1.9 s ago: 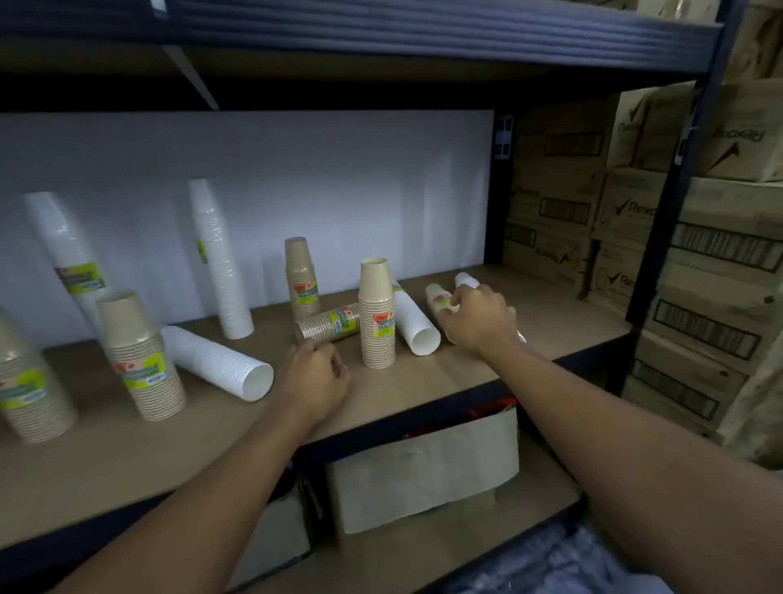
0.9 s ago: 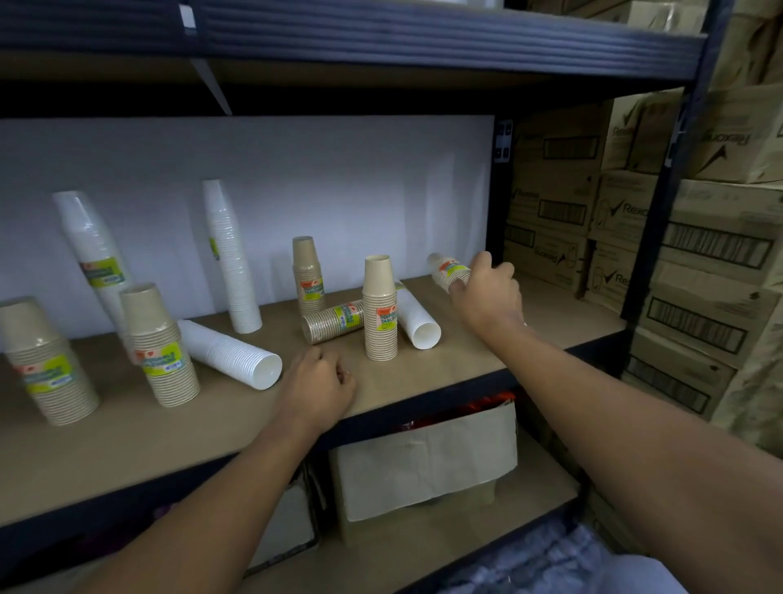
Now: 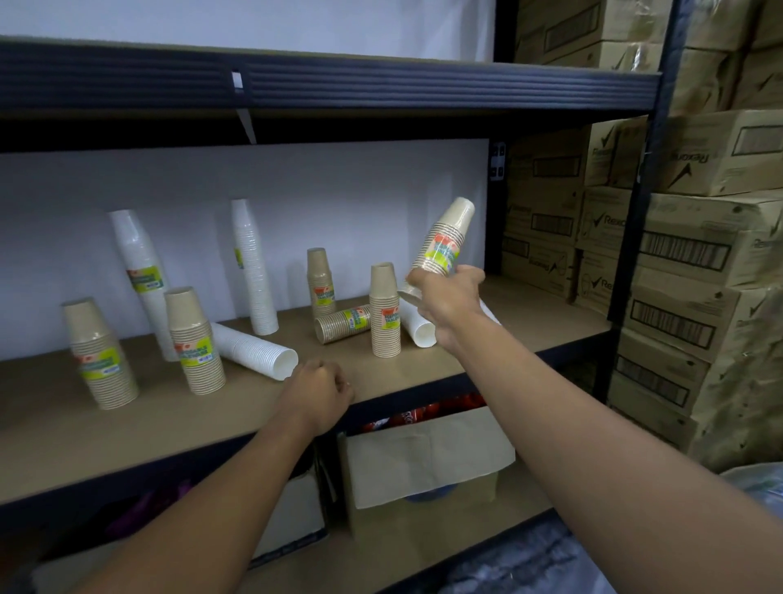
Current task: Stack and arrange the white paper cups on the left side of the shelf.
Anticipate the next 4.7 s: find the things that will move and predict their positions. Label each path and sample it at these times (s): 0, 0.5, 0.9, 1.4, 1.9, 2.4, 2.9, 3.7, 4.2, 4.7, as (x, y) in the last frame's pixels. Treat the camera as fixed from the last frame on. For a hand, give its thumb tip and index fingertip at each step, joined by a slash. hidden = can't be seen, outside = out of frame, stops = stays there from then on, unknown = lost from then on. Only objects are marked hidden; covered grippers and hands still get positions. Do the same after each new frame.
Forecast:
short stack of brown paper cups: (443, 245) (397, 311) (393, 318) (391, 313) (390, 325) stops
tall stack of white paper cups: (488, 314) (488, 314) (488, 314) (488, 314) (462, 298) (473, 307) (453, 244) (92, 322) outside outside
left hand: (346, 380)/(341, 382) (348, 372)/(343, 375) (346, 367)/(340, 370) (346, 366)/(340, 368) (354, 357)/(345, 360) (358, 351)/(350, 354) (337, 340)/(332, 342) (86, 431)/(76, 428) outside outside
right hand: (411, 276)/(448, 271) (383, 362)/(408, 328) (375, 364)/(403, 333) (373, 357)/(401, 331) (449, 307)/(463, 296) (471, 325)/(488, 301) (443, 247)/(474, 234) (111, 324)/(169, 300) outside/(23, 362) outside/(16, 374)

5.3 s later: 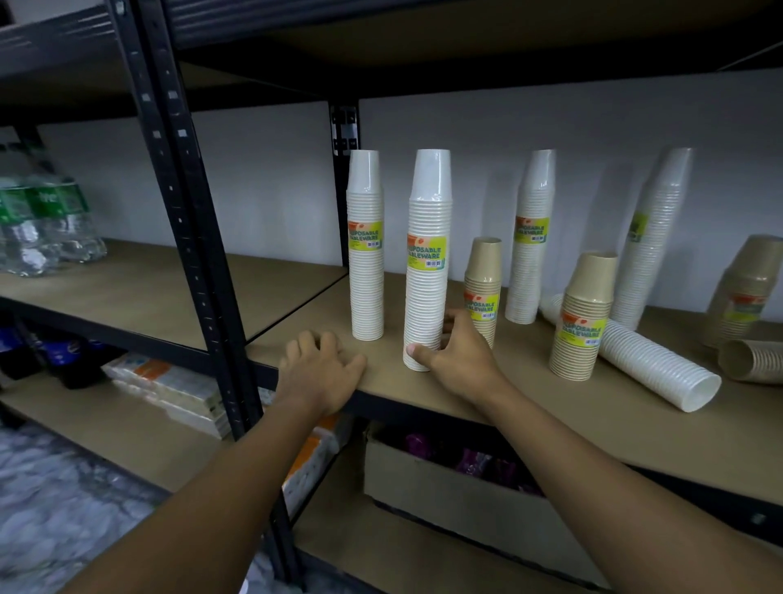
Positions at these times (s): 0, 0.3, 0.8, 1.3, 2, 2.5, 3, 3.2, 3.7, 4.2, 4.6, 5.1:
tall stack of white paper cups: (645, 361) (645, 361) (645, 361) (645, 361) (631, 346) (671, 318) (737, 207) (629, 223) (440, 246) (369, 264) (344, 260) (345, 261)
left hand: (360, 354)/(342, 352) (359, 354)/(342, 351) (384, 362)/(363, 357) (586, 384)/(562, 381) (575, 394)/(546, 389) (573, 401)/(546, 392) (518, 384)/(492, 371) (471, 381)/(447, 366) (352, 375)/(336, 373) (320, 357)/(307, 355) (318, 354)/(308, 353) (325, 358)/(313, 363)
right hand: (407, 348)/(436, 318) (404, 336)/(430, 309) (444, 346)/(461, 322) (661, 346)/(666, 332) (628, 363)/(664, 336) (670, 354)/(707, 341) (728, 251)/(760, 262) (630, 266)/(650, 266) (434, 333)/(462, 292) (337, 347)/(372, 307) (329, 337)/(360, 300) (349, 351)/(373, 319)

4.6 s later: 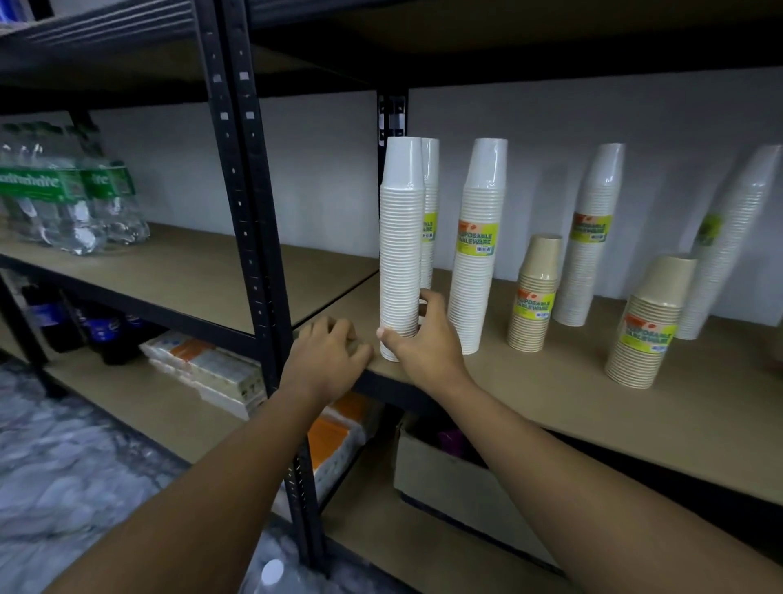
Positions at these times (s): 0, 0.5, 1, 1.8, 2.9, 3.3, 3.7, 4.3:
short stack of brown paper cups: (535, 295) (535, 295) (535, 295) (534, 294) outside outside outside outside
left hand: (366, 344)/(354, 342) (374, 349)/(360, 352) (523, 372)/(503, 362) (531, 380)/(510, 375) (762, 433)/(732, 421) outside/(777, 433) outside/(773, 420) outside
right hand: (380, 328)/(411, 292) (401, 343)/(425, 312) (550, 340)/(562, 329) (514, 322)/(544, 300) outside outside outside outside

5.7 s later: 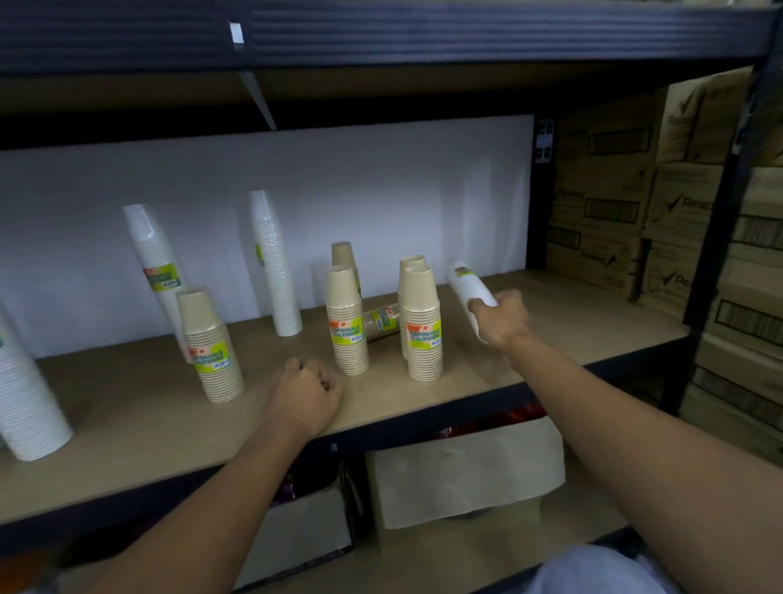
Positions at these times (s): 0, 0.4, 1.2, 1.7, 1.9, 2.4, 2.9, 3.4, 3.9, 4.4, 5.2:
tall stack of white paper cups: (17, 386) (17, 386) (17, 386) (17, 386) (17, 386) (17, 386) (17, 386) (17, 386) (17, 386) (17, 386) outside
tall stack of white paper cups: (473, 298) (473, 229) (135, 282) (75, 325) (69, 334) (100, 333) (82, 335) (72, 331) (74, 327) (106, 316) (94, 318)
left hand: (334, 382)/(325, 385) (308, 387)/(298, 389) (74, 470)/(63, 470) (34, 487)/(20, 495) (34, 485)/(20, 496) (40, 477)/(21, 486) (38, 477)/(22, 479) (36, 479)/(21, 480) (36, 479)/(21, 480) (38, 478)/(25, 479) outside
right hand: (471, 300)/(494, 301) (467, 242)/(495, 245) (141, 311)/(186, 291) (71, 380)/(125, 340) (70, 402)/(135, 342) (75, 432)/(120, 381) (71, 439)/(117, 378) (64, 429)/(109, 376) (66, 423)/(110, 372) (95, 411)/(144, 357) outside/(48, 386)

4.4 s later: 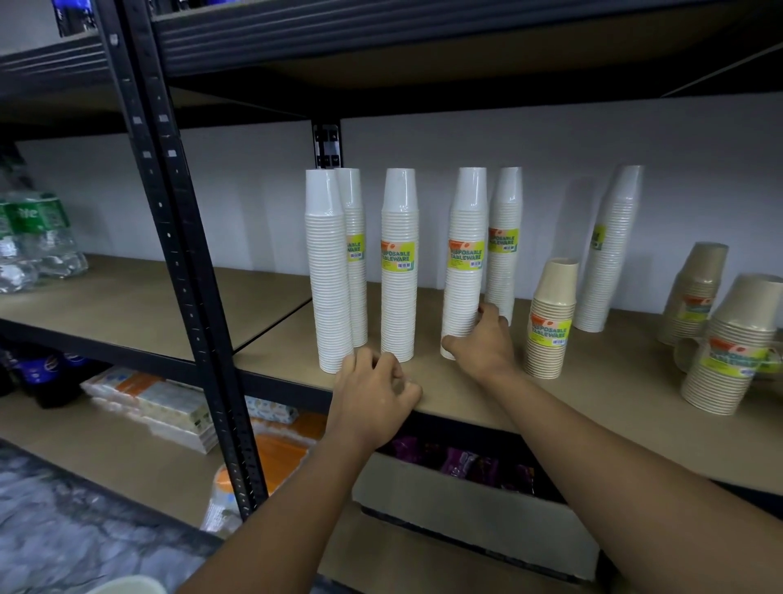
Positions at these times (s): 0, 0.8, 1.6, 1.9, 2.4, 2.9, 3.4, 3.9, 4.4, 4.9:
tall stack of white paper cups: (399, 265) (399, 260) (383, 259) stops
tall stack of white paper cups: (465, 263) (466, 263) (466, 263) (466, 263) (466, 263) (466, 263) (460, 265) (433, 266) (418, 263) (415, 263)
left hand: (411, 380)/(398, 376) (308, 356)/(304, 357) (310, 352)/(308, 351) (311, 353)/(309, 351) (310, 358)/(307, 362) (416, 366)/(406, 361) (422, 374)/(411, 373) (336, 364)/(327, 371) (303, 359)/(300, 359) (303, 362)/(299, 360)
right hand: (442, 342)/(478, 309) (380, 340)/(415, 309) (374, 328)/(400, 306) (374, 327)/(399, 307) (393, 329)/(416, 311) (455, 330)/(490, 308) (447, 329)/(474, 307) (422, 332)/(448, 308) (409, 326)/(433, 304) (406, 325)/(430, 303)

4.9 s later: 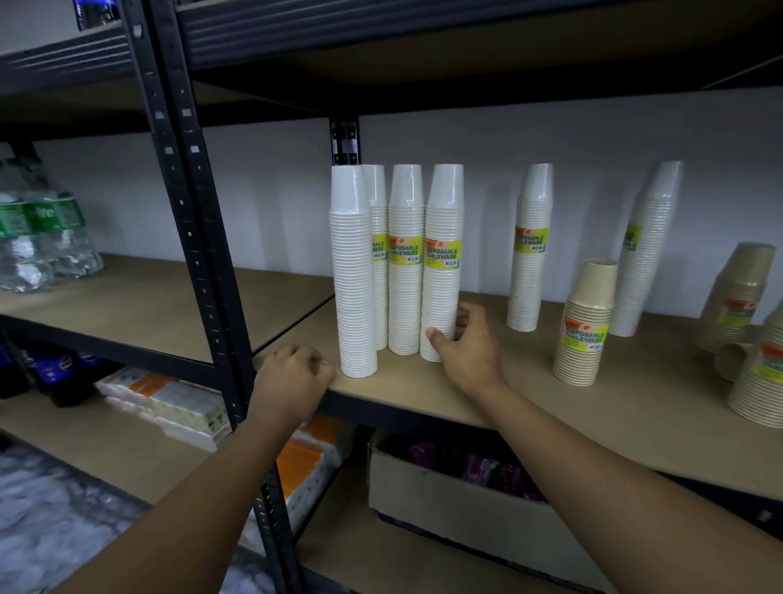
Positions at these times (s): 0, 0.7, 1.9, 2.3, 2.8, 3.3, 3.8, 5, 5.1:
right hand: (431, 328)/(455, 305) (430, 329)/(460, 303) (341, 348)/(369, 311) (343, 352)/(373, 312) (340, 353)/(376, 313) (347, 351)/(376, 317) (347, 349)/(380, 320) (354, 343)/(377, 329) (353, 344)/(377, 329)

